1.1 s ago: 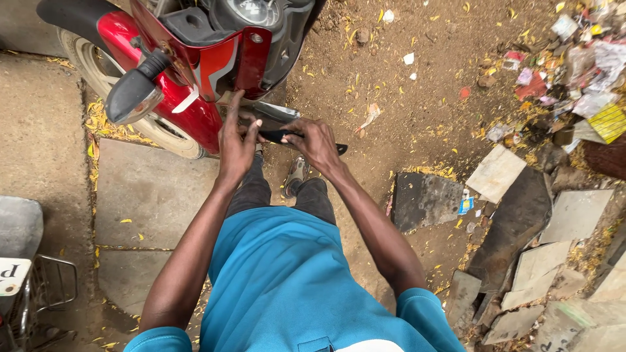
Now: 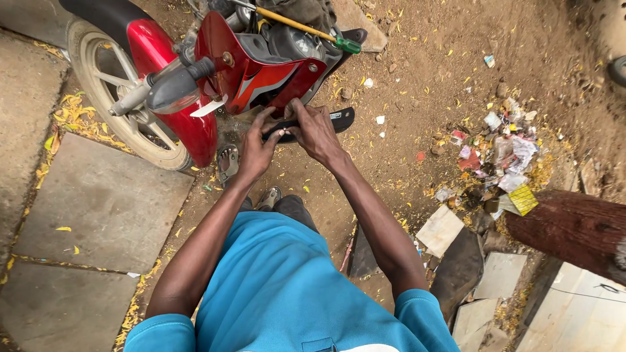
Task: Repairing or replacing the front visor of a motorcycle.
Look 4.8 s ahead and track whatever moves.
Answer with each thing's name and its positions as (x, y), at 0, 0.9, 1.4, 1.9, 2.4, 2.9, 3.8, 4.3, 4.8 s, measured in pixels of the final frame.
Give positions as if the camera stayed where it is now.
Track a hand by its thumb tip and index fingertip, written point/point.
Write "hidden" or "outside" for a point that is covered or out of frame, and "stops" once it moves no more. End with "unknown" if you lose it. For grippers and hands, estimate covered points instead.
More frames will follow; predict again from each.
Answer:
black motorcycle visor: (311, 125) (321, 131) (304, 124) (308, 129) (310, 128) (315, 128) (310, 135) (318, 142) (340, 127)
left hand: (282, 134)/(272, 108) (290, 132)/(280, 102) (289, 130)/(274, 100) (296, 131)/(287, 97) (299, 132)/(291, 96) (300, 133)/(290, 97) (278, 140)/(280, 127) (281, 144)/(280, 133) (281, 130)/(278, 123)
right hand: (289, 129)/(292, 114) (329, 104)/(314, 86) (314, 109)/(303, 99) (314, 122)/(304, 100) (314, 116)/(309, 94) (308, 115)/(306, 100) (318, 101)/(310, 91) (320, 94)/(309, 85) (316, 109)/(302, 97)

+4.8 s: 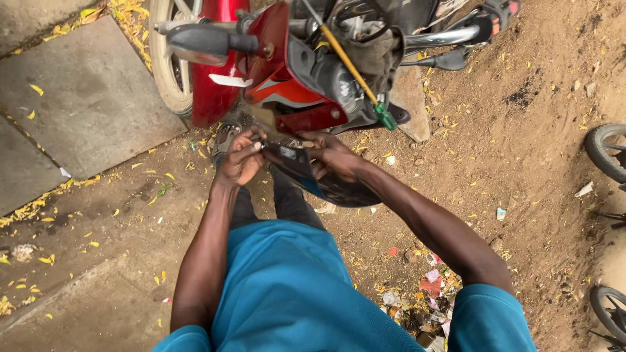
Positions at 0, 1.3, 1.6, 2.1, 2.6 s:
black motorcycle visor: (315, 180) (299, 176) (289, 176) (303, 191) (297, 198)
left hand: (263, 147)/(265, 139) (256, 145)/(252, 135) (250, 141)/(248, 132) (252, 136)/(242, 131) (237, 136)/(241, 141)
right hand: (305, 151)/(303, 133) (281, 155)/(267, 158) (278, 168)/(269, 166) (274, 164)/(270, 168) (272, 164)/(258, 149)

